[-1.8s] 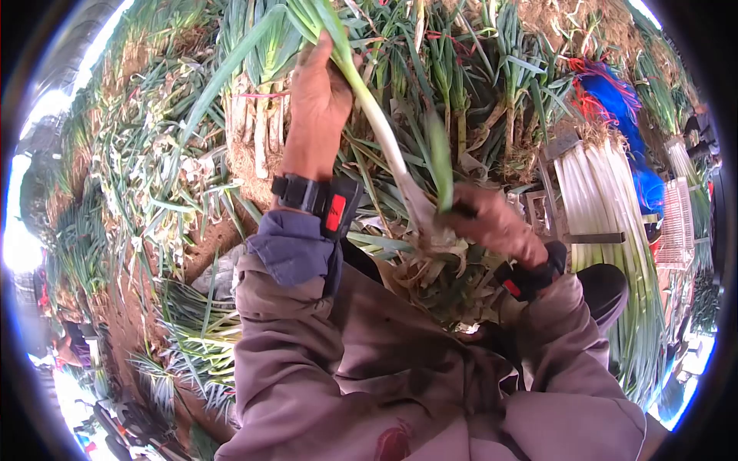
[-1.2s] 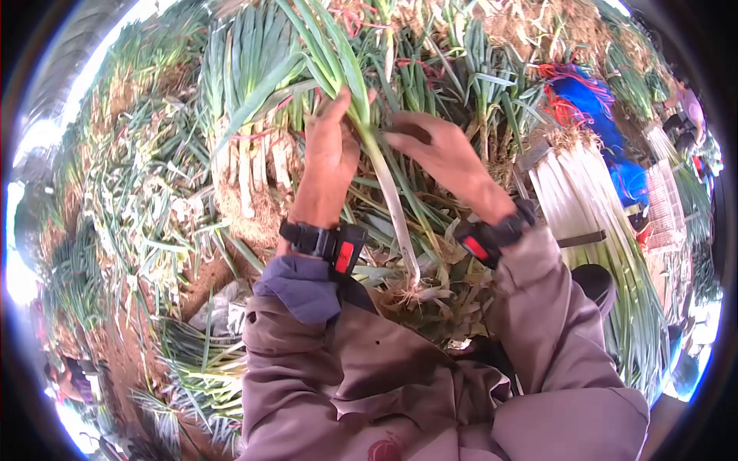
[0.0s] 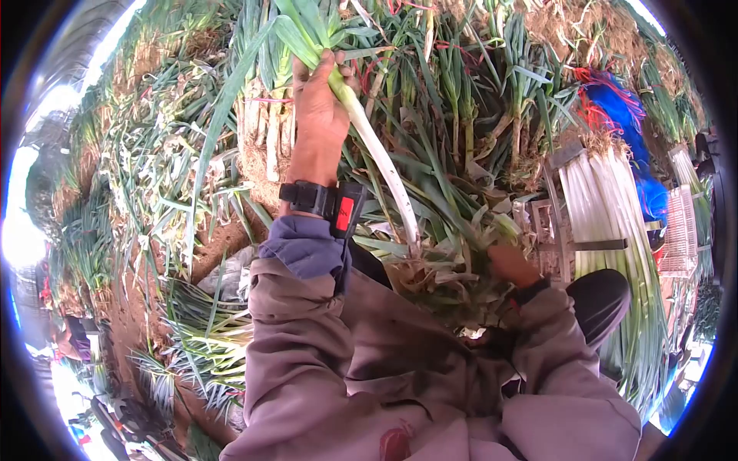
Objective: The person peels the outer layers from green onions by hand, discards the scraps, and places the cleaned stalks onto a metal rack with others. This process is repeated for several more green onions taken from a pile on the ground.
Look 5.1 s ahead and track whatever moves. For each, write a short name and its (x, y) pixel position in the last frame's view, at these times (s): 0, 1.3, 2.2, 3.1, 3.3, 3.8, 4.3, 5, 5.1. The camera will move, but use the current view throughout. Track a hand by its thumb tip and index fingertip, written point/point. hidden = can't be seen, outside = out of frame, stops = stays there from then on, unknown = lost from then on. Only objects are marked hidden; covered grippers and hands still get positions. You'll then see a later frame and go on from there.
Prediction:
long green onion: (348, 101) (409, 110) (334, 105) (323, 125) (303, 126) (383, 97) (444, 119) (437, 107) (435, 109)
left hand: (330, 51)/(321, 46) (402, 63)/(389, 51) (291, 49)/(300, 47) (268, 85)/(287, 81) (252, 101)/(265, 96) (368, 51)/(374, 53) (443, 72)/(448, 72) (434, 77)/(427, 63) (432, 78)/(424, 61)
right hand: (473, 247)/(480, 238) (429, 161)/(436, 150) (464, 237)/(470, 233) (451, 200)/(437, 211) (560, 203)/(542, 204) (494, 140)/(492, 134) (478, 79)/(469, 87) (434, 120)/(446, 115) (444, 119)/(448, 119)

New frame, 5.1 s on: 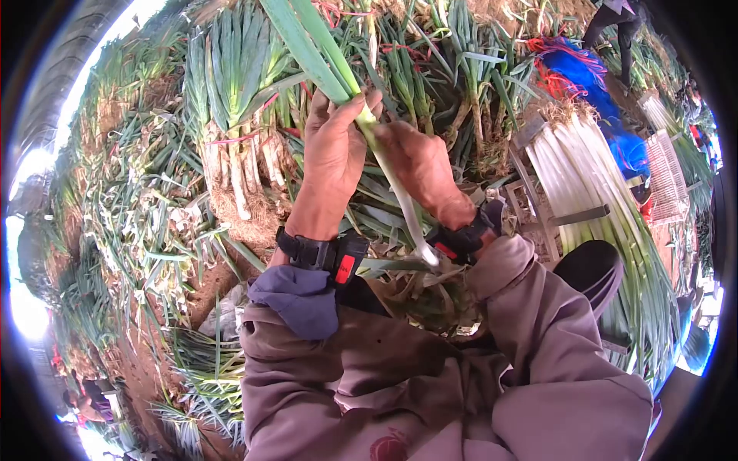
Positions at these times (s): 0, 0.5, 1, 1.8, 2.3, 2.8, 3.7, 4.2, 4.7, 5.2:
long green onion: (369, 127) (332, 131) (340, 125) (313, 132) (293, 155) (289, 135) (671, 103) (647, 216) (635, 199) (637, 199)
left hand: (358, 97)/(348, 80) (313, 95)/(290, 84) (302, 105)/(278, 95) (261, 121)/(257, 104) (249, 149)/(247, 134) (225, 129)/(225, 130) (470, 117)/(476, 122) (528, 152)/(527, 155) (565, 155)/(560, 155) (608, 148)/(608, 145)
right hand: (381, 133)/(388, 131) (400, 181)/(409, 162) (379, 176)/(369, 180) (442, 206)/(438, 192) (450, 205)/(436, 212) (464, 239)/(456, 220) (649, 92)/(645, 85) (649, 228)/(652, 226) (632, 217)/(634, 217) (638, 224)/(638, 215)

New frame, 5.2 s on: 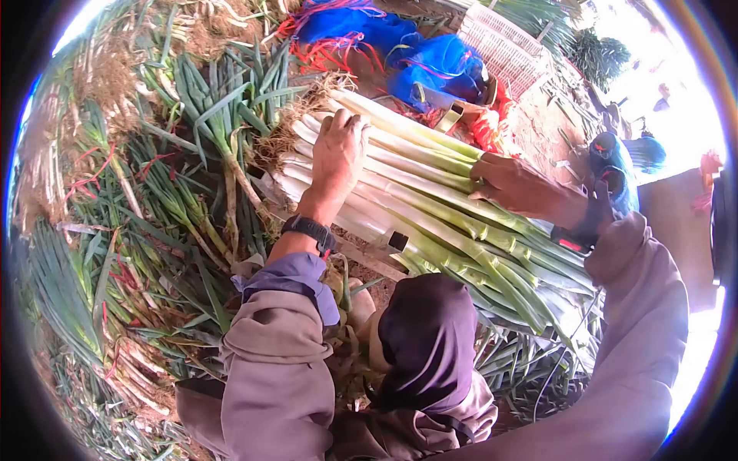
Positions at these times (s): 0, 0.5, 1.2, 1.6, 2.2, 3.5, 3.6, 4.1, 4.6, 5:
long green onion: (455, 161) (448, 169) (325, 383) hidden hidden hidden hidden hidden hidden hidden
thick green onion: (208, 225) (208, 225) (208, 225) (208, 225) (209, 227) (120, 353) (110, 364) (113, 386) (112, 405) (123, 396)
left hand: (366, 127)/(363, 122) (372, 129)/(366, 126) (108, 326)/(118, 306) (112, 394)/(115, 381) (104, 390)/(107, 368) (90, 371)/(93, 356) (82, 384)/(85, 369) (80, 408)/(80, 391) (88, 431)/(85, 416) (88, 412)/(90, 402)
right hand: (477, 195)/(472, 178) (474, 188)/(476, 183) (389, 425)/(350, 362) (171, 274)/(176, 258) (226, 260)/(234, 250) (211, 419)/(208, 407) (233, 402)/(233, 390) (202, 416)/(197, 404) (204, 408)/(183, 391) (200, 431)/(195, 429)

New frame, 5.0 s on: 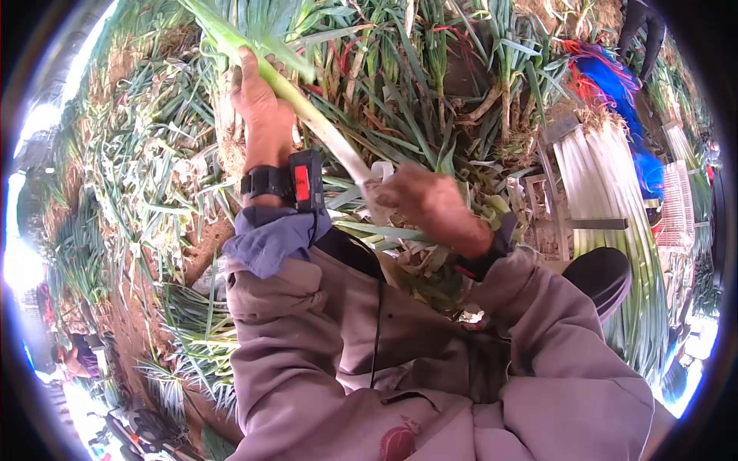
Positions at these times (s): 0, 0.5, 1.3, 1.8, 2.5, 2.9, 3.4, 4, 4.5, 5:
thick green onion: (291, 98) (246, 113) (487, 15) (514, 74) stops
slender leafy green onion: (439, 90) (439, 90) (439, 90) (439, 90) (431, 78) (430, 72) (396, 105) (410, 115) (380, 91) (399, 97)
left hand: (245, 49)/(254, 53) (219, 76)/(212, 93) (425, 24)/(411, 13) (359, 35)/(362, 37) (368, 44)/(379, 40) (374, 59)/(379, 72) (374, 50)/(378, 48) (378, 40)/(383, 27) (325, 20)/(356, 10) (389, 41)/(389, 30)
right hand: (393, 199)/(393, 192) (508, 215)/(504, 208) (503, 111)/(510, 114) (451, 112)/(456, 108) (429, 121)/(435, 126) (436, 142)/(445, 143) (431, 223)/(435, 208) (426, 83)/(413, 94) (463, 188)/(467, 172) (409, 119)/(422, 108)

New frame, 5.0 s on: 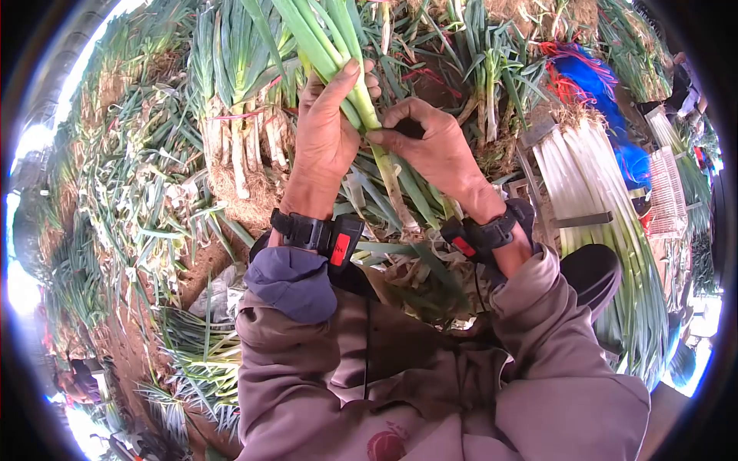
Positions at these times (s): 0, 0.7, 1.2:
slender leafy green onion: (368, 118) (366, 119) (329, 115)
left hand: (353, 67)/(353, 56) (348, 61)/(347, 54) (285, 59)/(296, 56)
right hand: (377, 138)/(389, 126) (398, 164)/(400, 153) (419, 229)/(418, 224)

